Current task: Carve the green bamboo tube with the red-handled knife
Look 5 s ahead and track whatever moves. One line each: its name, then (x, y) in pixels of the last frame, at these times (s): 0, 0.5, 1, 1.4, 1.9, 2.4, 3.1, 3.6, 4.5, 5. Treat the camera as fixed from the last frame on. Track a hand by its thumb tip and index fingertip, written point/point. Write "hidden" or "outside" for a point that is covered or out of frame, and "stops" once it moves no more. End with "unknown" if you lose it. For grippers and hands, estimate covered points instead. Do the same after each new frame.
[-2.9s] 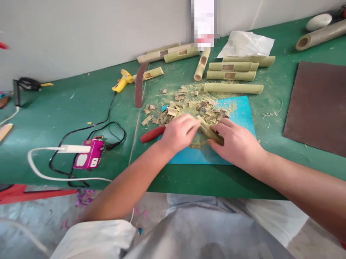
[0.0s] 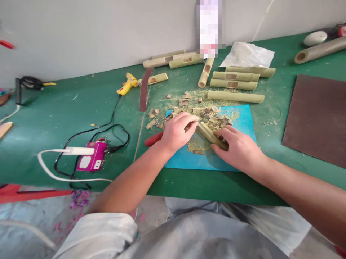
left hand: (196, 121)/(199, 121) (194, 122)/(196, 121) (192, 120)/(196, 119) (192, 125)/(198, 126) (195, 132)/(198, 132) (196, 134)/(195, 134) (195, 135)/(195, 136) (194, 137)/(193, 139) (198, 136)/(195, 138) (199, 139)/(197, 138)

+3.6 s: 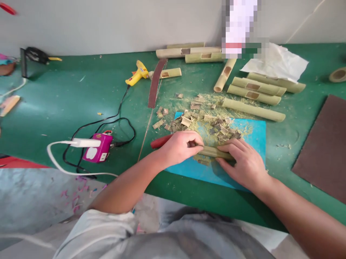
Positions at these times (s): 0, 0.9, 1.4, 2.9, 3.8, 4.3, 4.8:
left hand: (202, 148)/(201, 150) (206, 147)/(202, 149) (207, 150)/(204, 147) (207, 153)/(207, 149) (207, 150)/(206, 146) (209, 151)/(209, 143) (212, 153)/(210, 143)

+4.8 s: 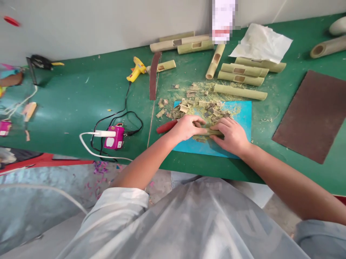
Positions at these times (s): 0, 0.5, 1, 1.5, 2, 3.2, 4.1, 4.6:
left hand: (207, 132)/(205, 125) (208, 133)/(205, 125) (208, 132)/(206, 126) (205, 132)/(206, 126) (206, 132)/(206, 127) (199, 129)/(198, 127) (200, 133)/(199, 131) (201, 133)/(199, 131)

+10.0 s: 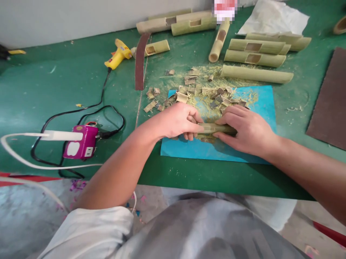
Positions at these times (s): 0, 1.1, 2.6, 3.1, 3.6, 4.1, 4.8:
left hand: (206, 131)/(201, 128) (201, 127)/(202, 126) (203, 119)/(203, 118) (203, 120)/(203, 118) stops
right hand: (215, 132)/(218, 129) (216, 132)/(218, 128) (220, 127)/(222, 123) stops

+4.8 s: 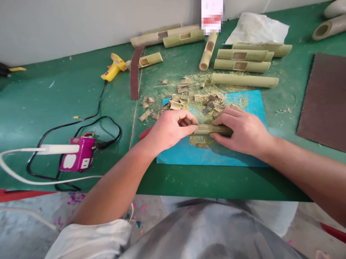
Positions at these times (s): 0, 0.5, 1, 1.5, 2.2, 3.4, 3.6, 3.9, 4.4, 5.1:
green bamboo tube: (213, 129) (212, 130) (212, 130) (213, 130) (225, 124) (225, 124) (225, 124) (225, 124) (225, 124) hidden
brown sandpaper strip: (134, 72) (134, 72) (134, 72) (134, 71) (188, 90) (205, 94) (202, 94) (208, 98) (214, 96) (218, 96)
left hand: (198, 128)/(197, 127) (203, 127)/(198, 127) (168, 97)/(168, 99) (141, 96)/(132, 84) (192, 106)/(187, 101) (209, 132)/(211, 114) (213, 124)/(207, 121) (210, 118)/(201, 123) (213, 122)/(197, 97) (219, 125)/(206, 122)
right hand: (213, 133)/(216, 130) (213, 133)/(215, 130) (213, 134)/(215, 130) (213, 133)/(214, 128) (211, 134)/(212, 100) (217, 127)/(212, 128) (217, 128)/(210, 120) (211, 130)/(218, 108) (206, 135)/(217, 131) (212, 127)/(222, 131)

